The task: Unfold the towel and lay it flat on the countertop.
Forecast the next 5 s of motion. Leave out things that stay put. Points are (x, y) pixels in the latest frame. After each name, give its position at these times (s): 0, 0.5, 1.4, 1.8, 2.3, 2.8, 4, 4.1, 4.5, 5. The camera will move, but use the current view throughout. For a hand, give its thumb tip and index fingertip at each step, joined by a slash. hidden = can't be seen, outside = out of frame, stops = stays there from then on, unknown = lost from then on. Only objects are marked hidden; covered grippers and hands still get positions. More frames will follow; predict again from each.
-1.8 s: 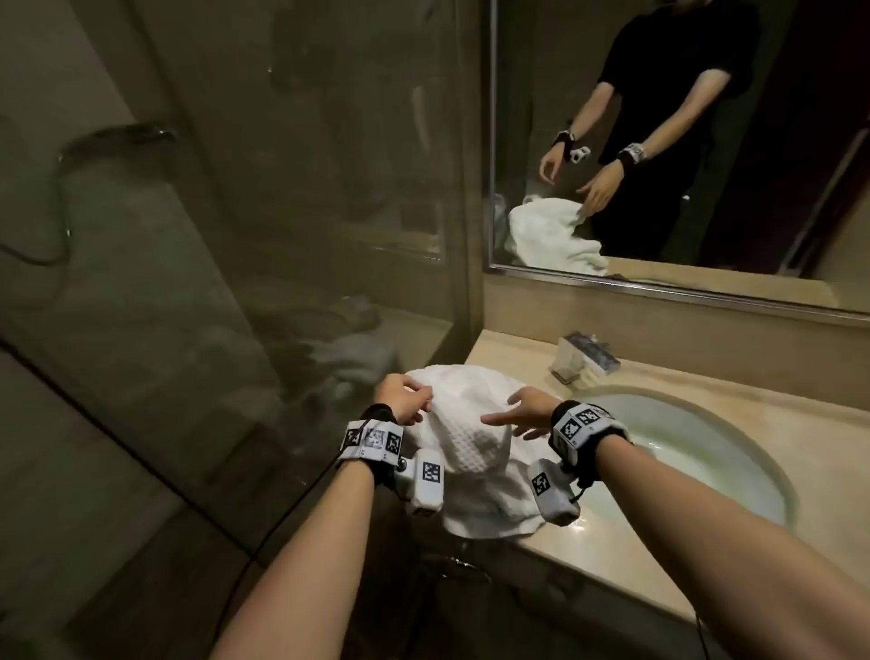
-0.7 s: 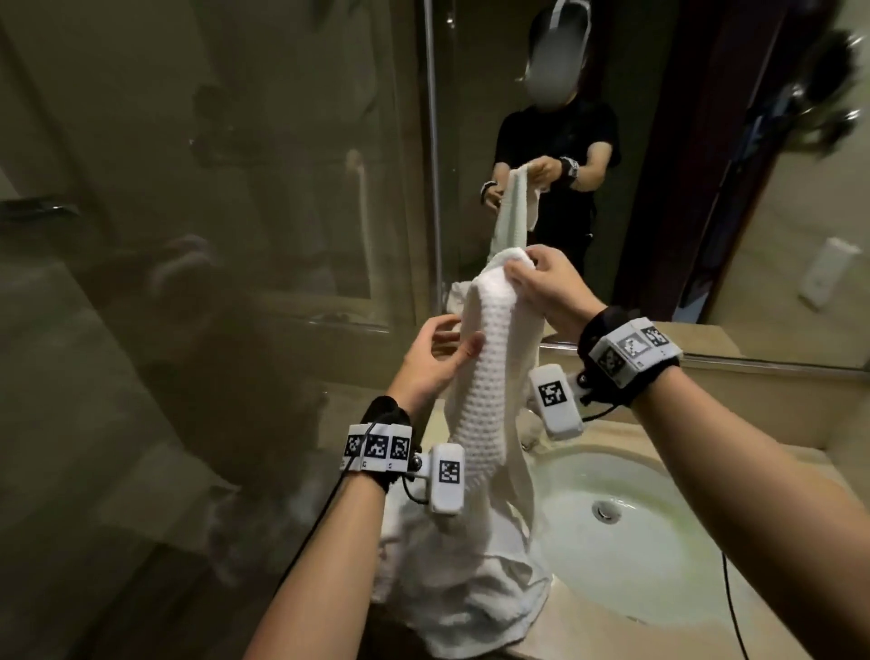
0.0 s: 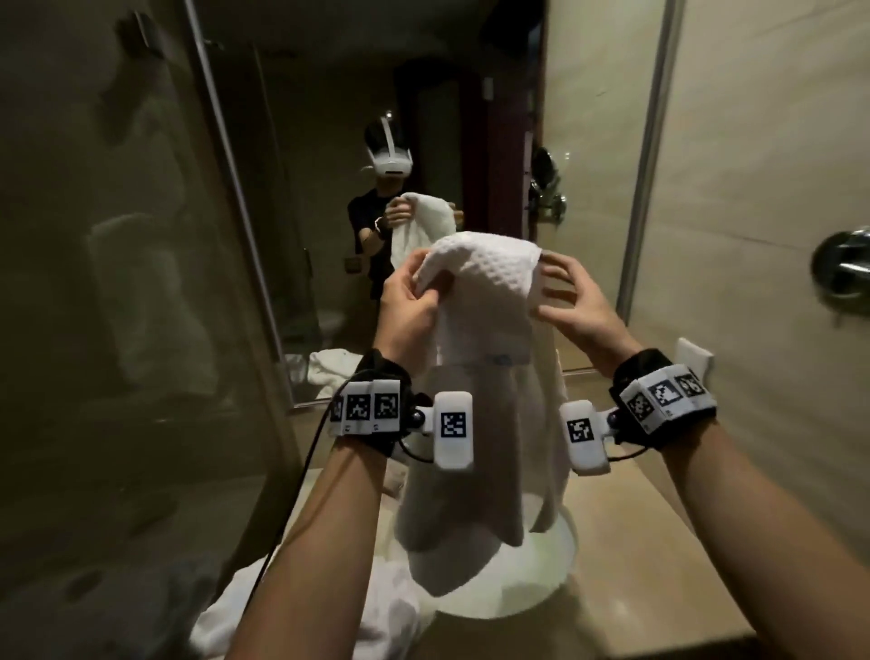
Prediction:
white textured towel with flower emblem: (485, 401) (674, 531) (764, 592) (749, 562) (704, 545) (675, 592) (583, 476) (585, 474) (575, 506) (558, 520)
left hand: (441, 286)/(451, 262) (620, 337)/(611, 314) (730, 509)/(652, 460) (638, 537)/(641, 527) (541, 432)/(547, 428) (533, 508)/(524, 500) (463, 362)/(471, 358) (468, 366)/(475, 362) (469, 420)/(473, 420) (476, 456)/(479, 453)
right hand: (529, 309)/(539, 263) (661, 437)/(629, 400) (707, 339)/(691, 356) (749, 327)/(747, 350) (790, 372)/(766, 370) (774, 424)/(745, 419) (719, 363)/(698, 345) (693, 362)/(676, 349) (638, 407)/(631, 404) (588, 461)/(584, 451)

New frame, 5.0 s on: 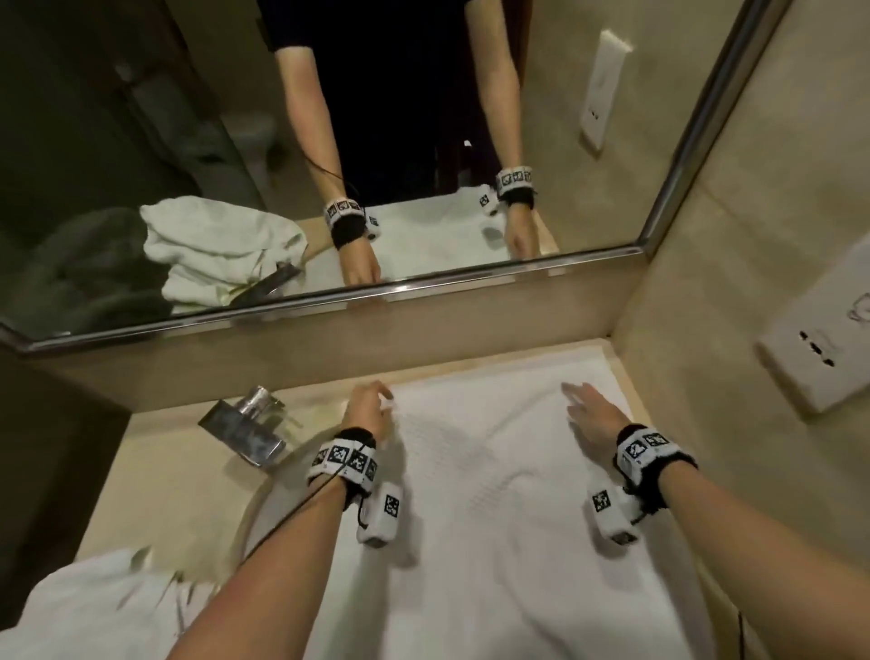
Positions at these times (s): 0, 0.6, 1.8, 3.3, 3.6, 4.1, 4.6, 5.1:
white textured towel with flower emblem: (503, 510) (526, 510) (521, 498) (533, 619) (544, 647) (554, 616) (559, 633) (561, 633)
left hand: (382, 407)/(390, 397) (395, 426)/(388, 412) (427, 401)/(420, 374) outside outside outside outside outside
right hand: (570, 407)/(567, 383) (552, 421)/(562, 387) (573, 387)/(584, 358) outside outside outside outside outside

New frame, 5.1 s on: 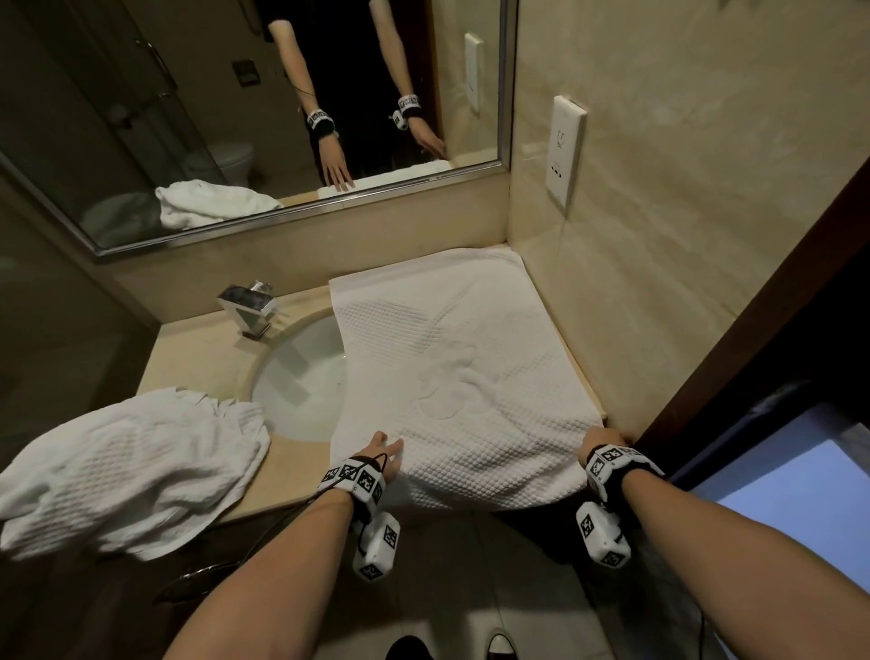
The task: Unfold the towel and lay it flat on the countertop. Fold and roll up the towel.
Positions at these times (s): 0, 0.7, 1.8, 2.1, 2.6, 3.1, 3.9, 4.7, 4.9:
white textured towel with flower emblem: (455, 374) (451, 374) (455, 370) (455, 365) (462, 348) (499, 338) (476, 340) (464, 328) (464, 325)
left hand: (397, 450)/(396, 438) (351, 474)/(328, 464) (365, 464)/(354, 465) (394, 438)/(386, 448) (411, 428)/(399, 427) (485, 321)/(481, 321) (441, 322)/(441, 330) (421, 267)/(422, 258) (423, 278)/(427, 264)
right hand: (581, 447)/(591, 445) (558, 433)/(573, 398) (393, 503)/(402, 498) (387, 472)/(416, 460) (444, 434)/(438, 427) (578, 409)/(550, 401) (508, 368)/(518, 361) (447, 293)/(454, 291) (449, 292)/(450, 291)

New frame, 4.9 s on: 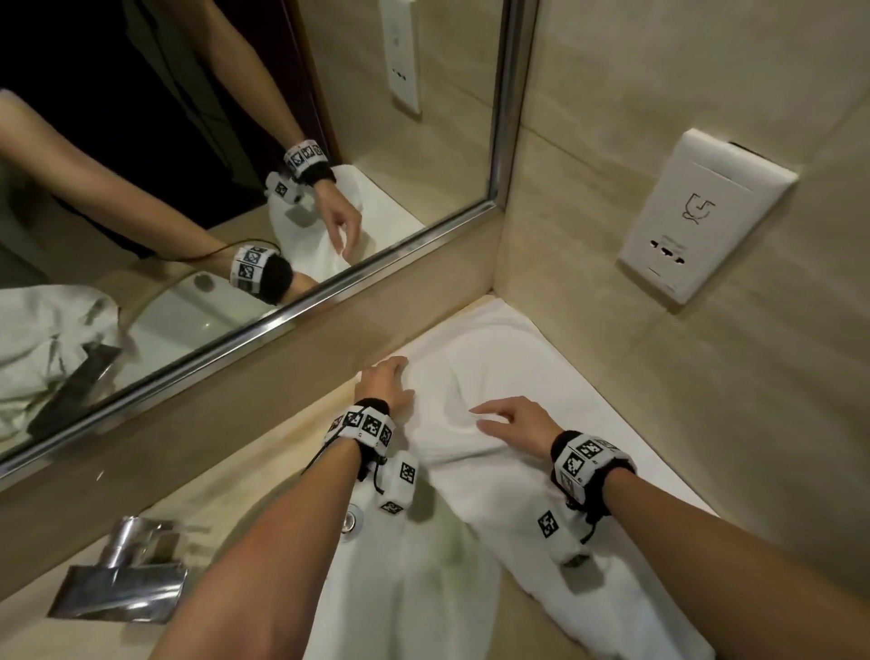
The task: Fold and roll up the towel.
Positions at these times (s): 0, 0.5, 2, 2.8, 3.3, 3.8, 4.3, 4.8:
white textured towel with flower emblem: (510, 463) (519, 458) (568, 483) (585, 558) (595, 555) (607, 571) (669, 647) outside
left hand: (411, 391)/(404, 362) (421, 339)/(425, 335) (528, 505)/(476, 504) (546, 638)/(530, 638) (546, 639)/(543, 657) outside outside outside
right hand: (477, 424)/(470, 413) (535, 394)/(534, 403) (668, 490)/(651, 458) (673, 593)/(692, 580) (724, 608)/(727, 610) (711, 654)/(697, 610) outside/(724, 658) outside

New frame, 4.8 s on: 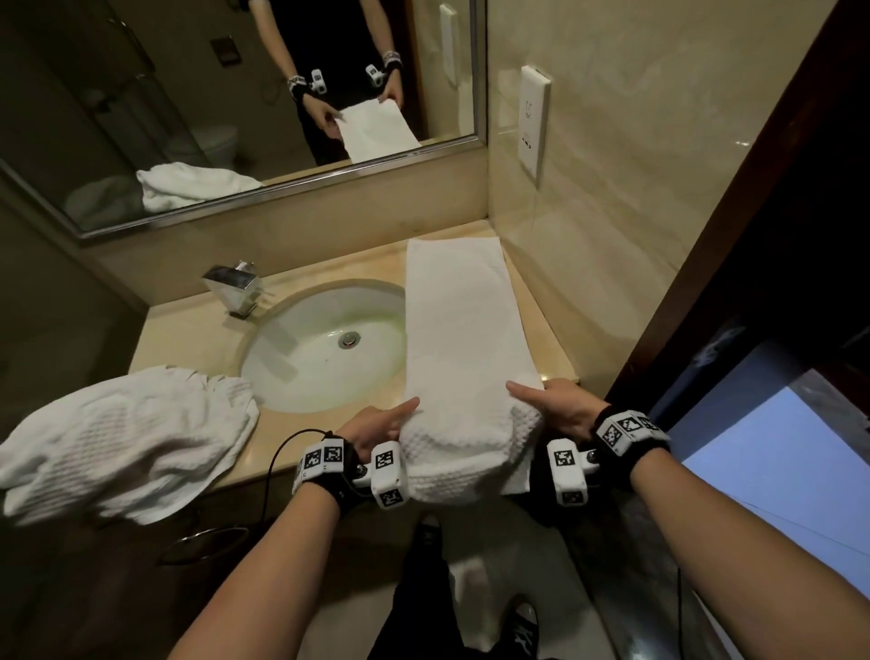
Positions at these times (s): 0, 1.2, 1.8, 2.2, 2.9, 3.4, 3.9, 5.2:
white textured towel with flower emblem: (465, 367) (440, 378) (421, 390) (416, 402) (409, 392) (412, 386) (410, 381) (419, 403)
left hand: (422, 406)/(420, 421) (400, 438)/(388, 428) (351, 459)/(354, 446) (454, 493)/(445, 455) (454, 434)/(447, 433) (452, 432)/(450, 429) (457, 424)/(451, 422) (370, 482)/(368, 475)
right hand: (506, 387)/(508, 399) (507, 436)/(511, 416) (494, 448)/(494, 438) (474, 437)/(488, 418) (457, 435)/(473, 413) (462, 440)/(461, 427) (463, 428)/(474, 429) (541, 459)/(547, 448)

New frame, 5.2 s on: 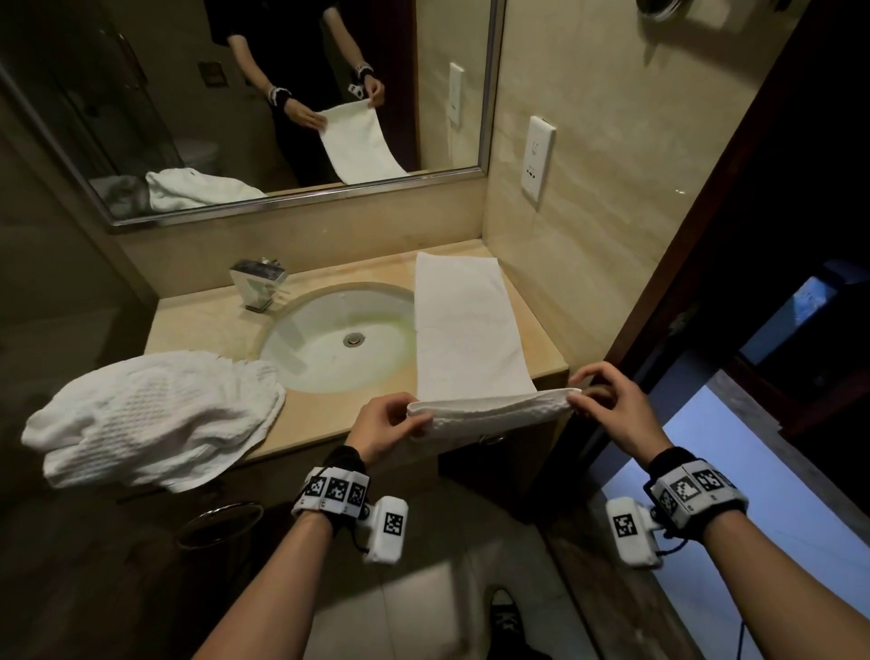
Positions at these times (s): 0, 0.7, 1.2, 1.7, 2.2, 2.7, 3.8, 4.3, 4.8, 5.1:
white textured towel with flower emblem: (472, 357) (479, 349) (482, 342) (487, 338) (485, 338) (483, 335) (485, 331) (484, 330) (477, 336) (472, 340)
left hand: (432, 420)/(425, 419) (423, 398)/(429, 403) (432, 405)/(426, 400) (427, 369)/(432, 378) (428, 410)/(438, 381) (433, 401)/(435, 376) (455, 378)/(440, 369) (441, 388)/(435, 382) (430, 366)/(418, 387) (422, 368)/(418, 385)
right hand: (569, 396)/(573, 388) (542, 408)/(534, 390) (541, 392)/(536, 384) (548, 362)/(538, 369) (539, 390)/(530, 373) (535, 372)/(532, 360) (537, 385)/(533, 364) (532, 358)/(531, 354) (513, 394)/(518, 370) (516, 381)/(518, 370)

